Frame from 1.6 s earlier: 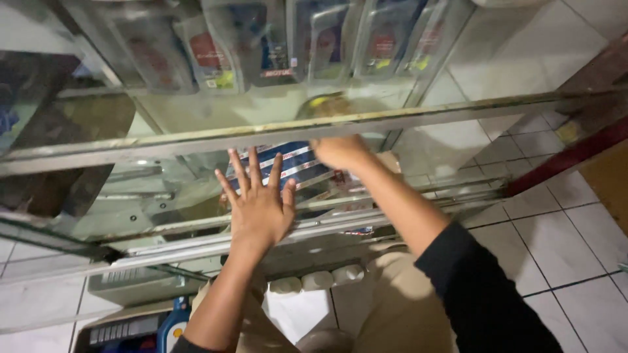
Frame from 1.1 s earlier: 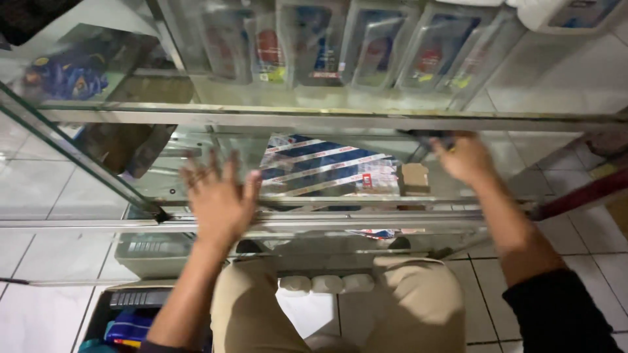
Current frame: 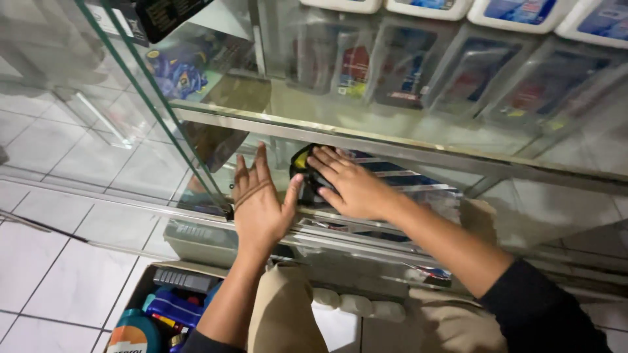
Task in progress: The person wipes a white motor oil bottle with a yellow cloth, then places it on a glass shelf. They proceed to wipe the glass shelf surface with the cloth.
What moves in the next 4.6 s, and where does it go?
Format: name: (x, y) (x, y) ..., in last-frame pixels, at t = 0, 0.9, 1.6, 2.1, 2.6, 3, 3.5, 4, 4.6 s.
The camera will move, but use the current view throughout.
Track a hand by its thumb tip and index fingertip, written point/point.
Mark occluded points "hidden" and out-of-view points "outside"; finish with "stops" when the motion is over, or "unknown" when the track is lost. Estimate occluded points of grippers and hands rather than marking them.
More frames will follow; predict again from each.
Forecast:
yellow and grey cloth: (308, 173) (272, 142) (478, 180) (351, 198) (314, 169) (265, 144) (399, 204) (483, 181) (429, 136)
left hand: (305, 178)/(262, 147) (301, 185)/(267, 151) (316, 187)/(279, 152) (308, 182)/(273, 153) (310, 182)/(277, 152) (308, 181)/(277, 147) (337, 194)/(312, 156) (361, 187)/(324, 154) (357, 187)/(322, 151)
right hand: (320, 190)/(309, 159) (285, 151)/(284, 143) (485, 190)/(496, 183) (363, 208)/(346, 184) (324, 176)/(316, 154) (275, 155)/(273, 141) (405, 213)/(399, 194) (468, 191)/(469, 192) (438, 152)/(434, 129)

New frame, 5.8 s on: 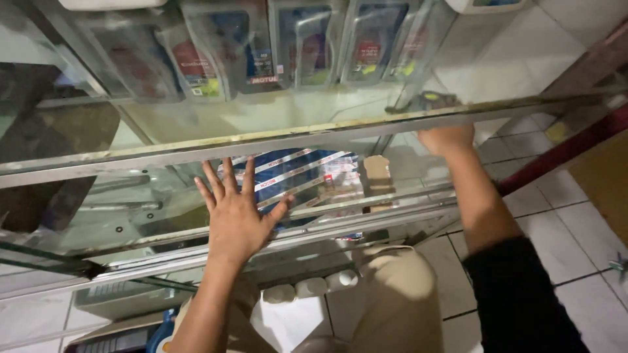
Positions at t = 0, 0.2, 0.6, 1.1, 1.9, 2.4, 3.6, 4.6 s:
yellow and grey cloth: (432, 104) (399, 157) (376, 141) (388, 157) (429, 132) (272, 176) (217, 175) (128, 148)
left hand: (292, 205)/(250, 159) (293, 204)/(252, 162) (292, 206)/(255, 162) (297, 198)/(256, 159) (218, 205)/(177, 157) (172, 213)/(129, 190) (139, 207)/(116, 191) (143, 211)/(95, 187)
right hand: (415, 124)/(436, 126) (393, 171)/(413, 148) (373, 142)/(392, 140) (388, 177)/(398, 159) (428, 140)/(443, 126) (280, 174)/(276, 165) (233, 181)/(227, 165) (123, 169)/(130, 134)

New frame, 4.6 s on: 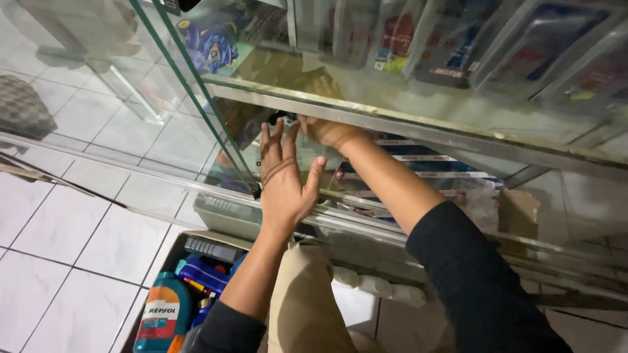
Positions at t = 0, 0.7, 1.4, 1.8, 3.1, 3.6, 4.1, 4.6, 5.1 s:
yellow and grey cloth: (302, 98) (461, 180) (338, 145) (505, 124) (619, 201) (461, 185) outside (581, 172) (399, 191)
left hand: (325, 161)/(297, 125) (344, 159)/(324, 132) (355, 155)/(323, 127) (358, 160)/(325, 129) (432, 191)/(402, 151) (427, 197)/(401, 151) (431, 190)/(402, 148) (353, 172)/(328, 129) (340, 168)/(305, 131)
right hand: (293, 115)/(307, 86) (466, 195)/(476, 194) (349, 166)/(344, 137) (489, 149)/(502, 148) (612, 206)/outside (462, 195)/(474, 163) (619, 225)/outside (587, 184)/(597, 202) (398, 212)/(390, 174)

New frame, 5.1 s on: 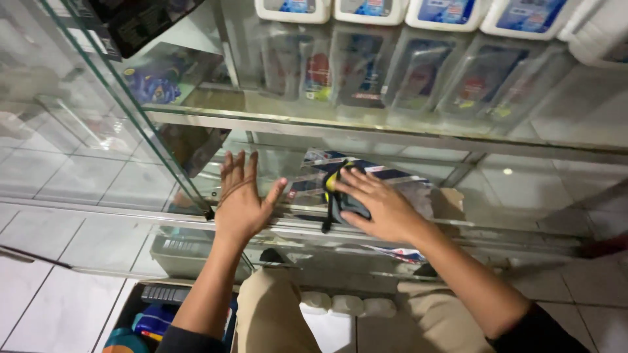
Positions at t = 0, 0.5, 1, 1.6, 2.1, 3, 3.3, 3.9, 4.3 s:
yellow and grey cloth: (343, 196) (297, 123) (272, 183) (440, 207) (588, 97) (380, 58) (522, 71) (291, 71) (472, 92)
left hand: (288, 182)/(255, 155) (284, 179)/(250, 152) (283, 182)/(249, 156) (284, 190)/(252, 162) (317, 171)/(310, 129) (287, 53)/(242, 11) (293, 52)/(243, 6) (284, 46)/(237, 6) (381, 73)/(333, 12)
right hand: (346, 215)/(334, 183) (288, 133)/(296, 125) (282, 208)/(294, 204) (461, 218)/(457, 199) (605, 92)/outside (389, 60)/(392, 46) (523, 77)/(544, 91) (288, 107)/(298, 106) (480, 103)/(475, 84)

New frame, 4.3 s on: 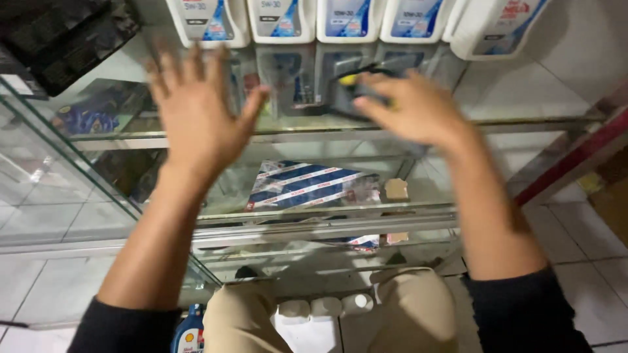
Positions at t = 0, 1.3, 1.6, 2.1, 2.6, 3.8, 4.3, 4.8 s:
yellow and grey cloth: (358, 93) (511, 134) (436, 174) (286, 197) (369, 137) (215, 146) (274, 176) (404, 178)
left hand: (268, 87)/(220, 42) (317, 141)/(319, 114) (237, 186)/(216, 156) (231, 178)/(197, 160) (232, 182)/(201, 168) (220, 178)/(191, 171) (229, 184)/(198, 169) (237, 184)/(201, 168)
right hand: (361, 100)/(363, 86) (519, 148)/(516, 124) (443, 178)/(453, 167) (289, 209)/(284, 181) (368, 153)/(376, 151) (208, 158)/(212, 134) (277, 186)/(277, 166) (409, 187)/(420, 172)

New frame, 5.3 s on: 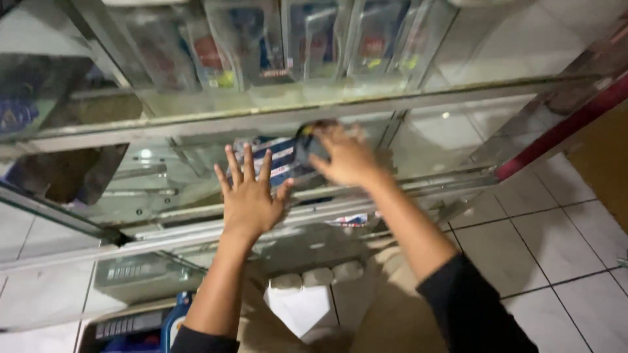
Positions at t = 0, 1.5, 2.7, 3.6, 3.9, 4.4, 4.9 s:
yellow and grey cloth: (312, 147) (431, 92) (365, 142) (405, 97) (339, 134) (446, 118) (315, 144)
right hand: (306, 156)/(314, 130) (429, 100)/(445, 90) (360, 135)/(372, 132) (402, 114)/(399, 104) (333, 139)/(331, 132) (427, 127)/(434, 116) (304, 164)/(297, 146)

